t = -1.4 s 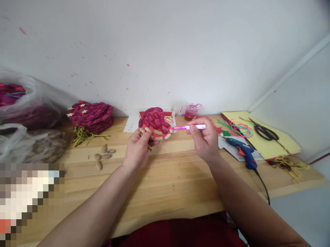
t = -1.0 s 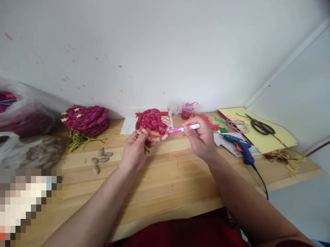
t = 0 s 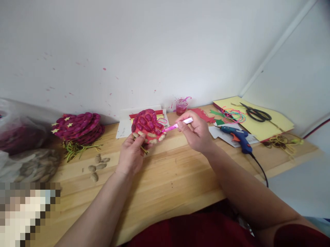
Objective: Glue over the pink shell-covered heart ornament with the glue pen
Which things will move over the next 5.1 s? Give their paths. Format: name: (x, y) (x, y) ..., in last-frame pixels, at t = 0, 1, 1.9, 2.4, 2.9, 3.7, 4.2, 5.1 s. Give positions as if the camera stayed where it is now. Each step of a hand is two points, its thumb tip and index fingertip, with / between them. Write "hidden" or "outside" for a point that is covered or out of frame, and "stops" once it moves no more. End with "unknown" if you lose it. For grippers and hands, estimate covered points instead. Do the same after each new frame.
pink shell-covered ornament: (148, 126) (154, 128) (157, 131) (159, 134) (157, 132) (154, 131) (149, 126) (143, 124)
pink and white glue pen: (179, 125) (179, 128) (178, 129) (178, 127) (177, 127) (176, 128) (178, 126) (198, 95)
left hand: (149, 133)/(143, 135) (156, 137)/(151, 135) (157, 140)/(153, 138) (158, 142)/(155, 140) (157, 141)/(154, 138) (156, 139)/(151, 137) (153, 136)/(147, 134) (148, 133)/(143, 132)
right hand: (178, 123)/(178, 124) (178, 120)/(180, 125) (177, 122)/(179, 126) (178, 121)/(179, 125) (176, 122)/(178, 126) (176, 123)/(178, 127) (179, 120)/(178, 125) (195, 92)/(196, 95)

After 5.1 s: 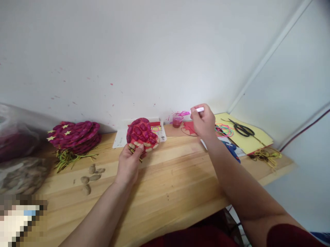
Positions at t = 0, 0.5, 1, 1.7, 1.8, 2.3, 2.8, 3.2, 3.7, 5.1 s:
pink and white glue pen: (193, 112) (180, 115) (185, 113) (177, 135) (176, 136) (175, 138) (176, 138) (175, 138) (173, 139) (172, 139)
right hand: (190, 110)/(191, 112) (177, 114)/(180, 116) (185, 109)/(186, 111) (178, 134)/(177, 132) (177, 136)/(176, 134) (175, 138)/(174, 138) (175, 138)/(175, 138) (175, 139)/(174, 138) stops

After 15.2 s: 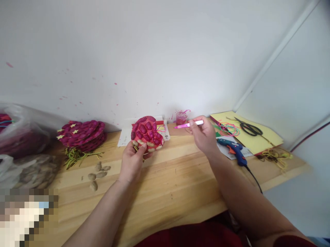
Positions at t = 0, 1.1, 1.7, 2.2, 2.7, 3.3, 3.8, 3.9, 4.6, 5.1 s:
pink shell-covered ornament: (147, 133) (145, 134) (146, 132) (148, 133) (149, 134) (150, 132) (149, 132) (149, 133) (153, 135) (154, 136)
pink and white glue pen: (189, 125) (191, 109) (182, 133) (181, 133) (183, 133) (184, 131) (184, 131) (184, 131) (186, 130) (186, 134)
left hand: (151, 141)/(145, 140) (149, 140)/(145, 139) (150, 141)/(145, 139) (151, 142)/(146, 139) (153, 142)/(147, 141) (153, 143)/(148, 142) (152, 143)/(147, 143) (152, 143)/(148, 143) (153, 146)/(153, 144) (152, 148)/(154, 146)
right hand: (190, 119)/(191, 122) (192, 105)/(193, 108) (182, 128)/(182, 132) (182, 129)/(182, 131) (183, 128)/(183, 131) (187, 125)/(186, 128) (187, 125)/(186, 128) (188, 125)/(186, 128) (191, 125)/(188, 128) (191, 126)/(188, 129)

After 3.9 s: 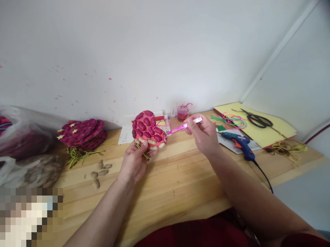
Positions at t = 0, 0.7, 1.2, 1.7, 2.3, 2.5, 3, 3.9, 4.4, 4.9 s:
pink shell-covered ornament: (148, 130) (153, 132) (154, 133) (155, 134) (155, 133) (153, 133) (150, 132) (149, 132) (147, 132) (145, 132)
pink and white glue pen: (185, 126) (187, 125) (186, 130) (187, 127) (188, 127) (186, 129) (183, 130) (180, 132) (179, 134) (176, 137)
left hand: (151, 140)/(147, 140) (153, 144)/(153, 141) (153, 145)/(154, 143) (153, 146)/(154, 143) (153, 144)/(153, 143) (150, 142)/(150, 140) (151, 140)/(147, 139) (151, 140)/(146, 137) (149, 139)/(143, 138) (147, 138)/(141, 137)
right hand: (188, 120)/(187, 123) (192, 120)/(189, 123) (191, 120)/(188, 125) (193, 120)/(190, 123) (194, 119)/(191, 123) (190, 122)/(187, 127) (187, 124)/(185, 128) (181, 130)/(181, 132) (179, 133)/(178, 134) (177, 136)/(176, 137)

